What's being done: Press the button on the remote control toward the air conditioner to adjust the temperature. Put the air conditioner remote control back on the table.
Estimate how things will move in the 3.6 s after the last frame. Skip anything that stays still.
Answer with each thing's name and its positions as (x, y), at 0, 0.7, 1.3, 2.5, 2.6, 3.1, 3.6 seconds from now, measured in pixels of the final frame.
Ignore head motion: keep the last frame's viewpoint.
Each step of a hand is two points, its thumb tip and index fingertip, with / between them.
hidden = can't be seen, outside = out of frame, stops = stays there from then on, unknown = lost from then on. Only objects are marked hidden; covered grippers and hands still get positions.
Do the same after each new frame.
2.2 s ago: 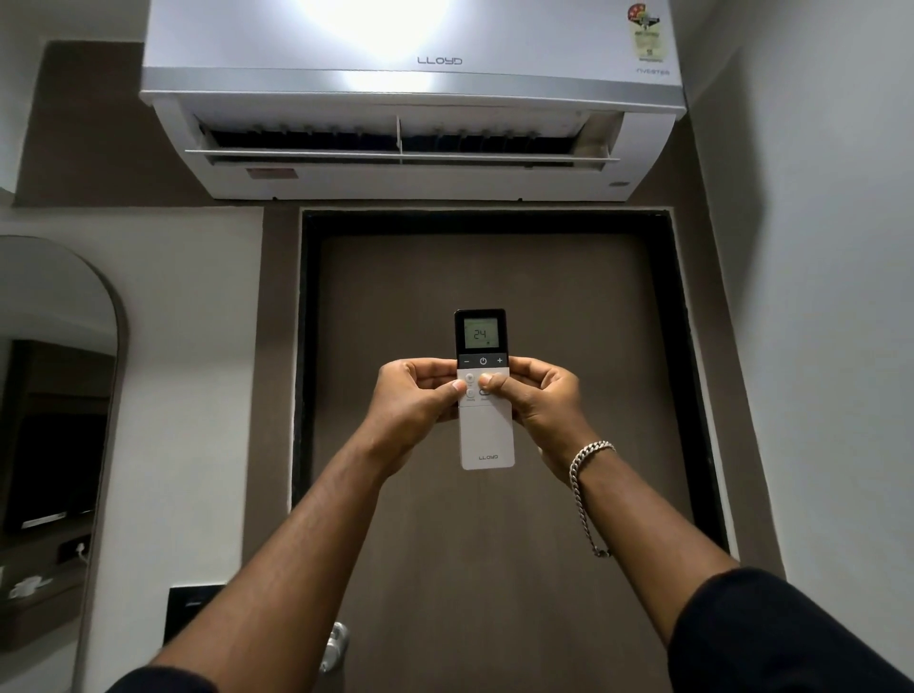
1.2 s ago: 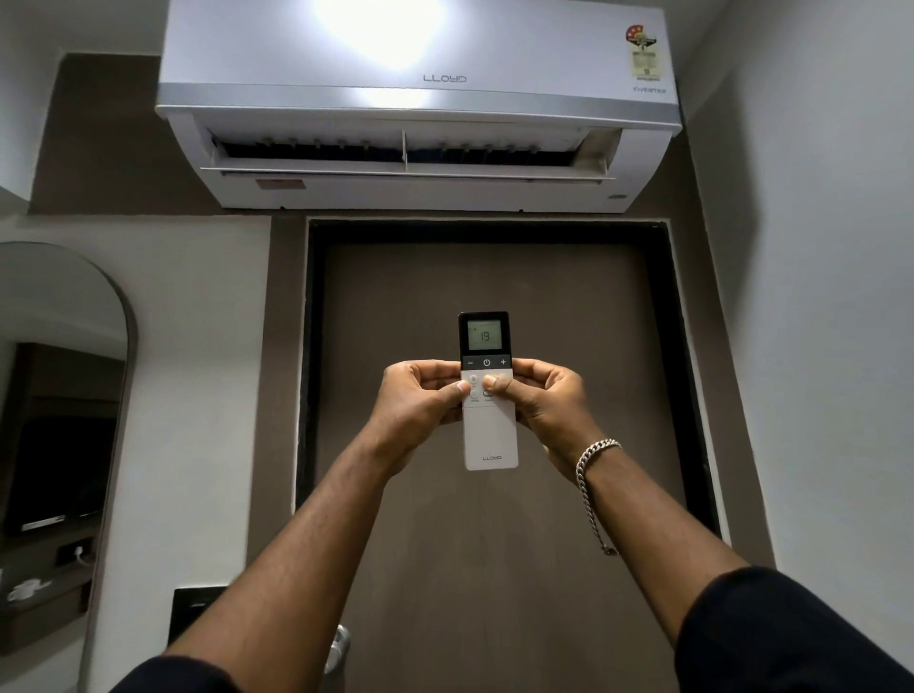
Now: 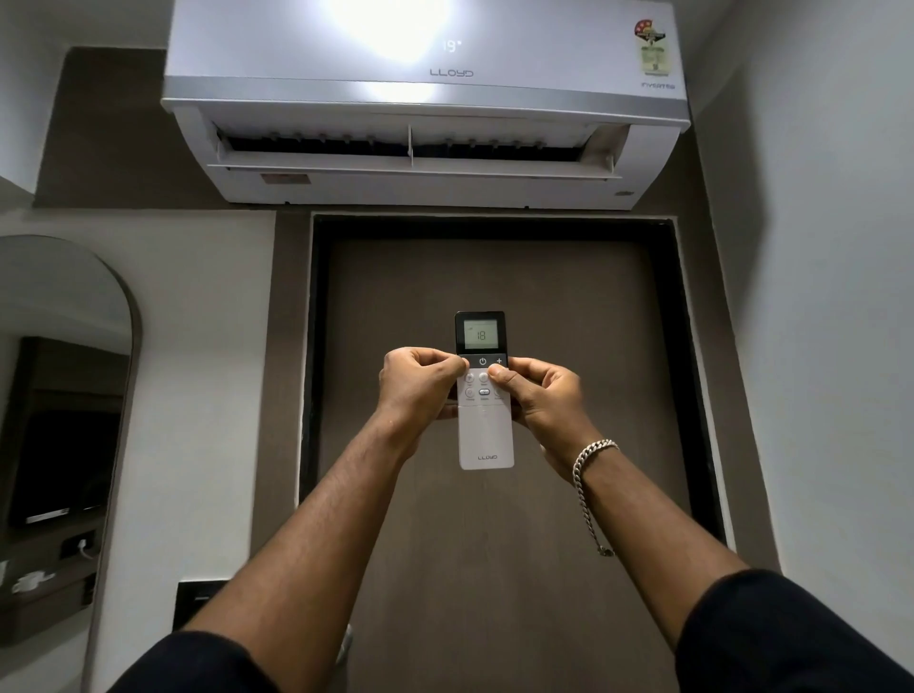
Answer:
white air conditioner remote: (484, 391) (486, 393) (487, 391) (570, 538) (622, 641) outside hidden
left hand: (463, 359)/(458, 371) (464, 361)/(462, 373) (465, 360)/(461, 373) (550, 509)/(548, 513) (611, 625)/(613, 630) outside unknown
right hand: (493, 370)/(494, 367) (495, 373)/(494, 370) (497, 373)/(499, 369) (579, 525)/(579, 533) (643, 647)/(650, 667) outside unknown

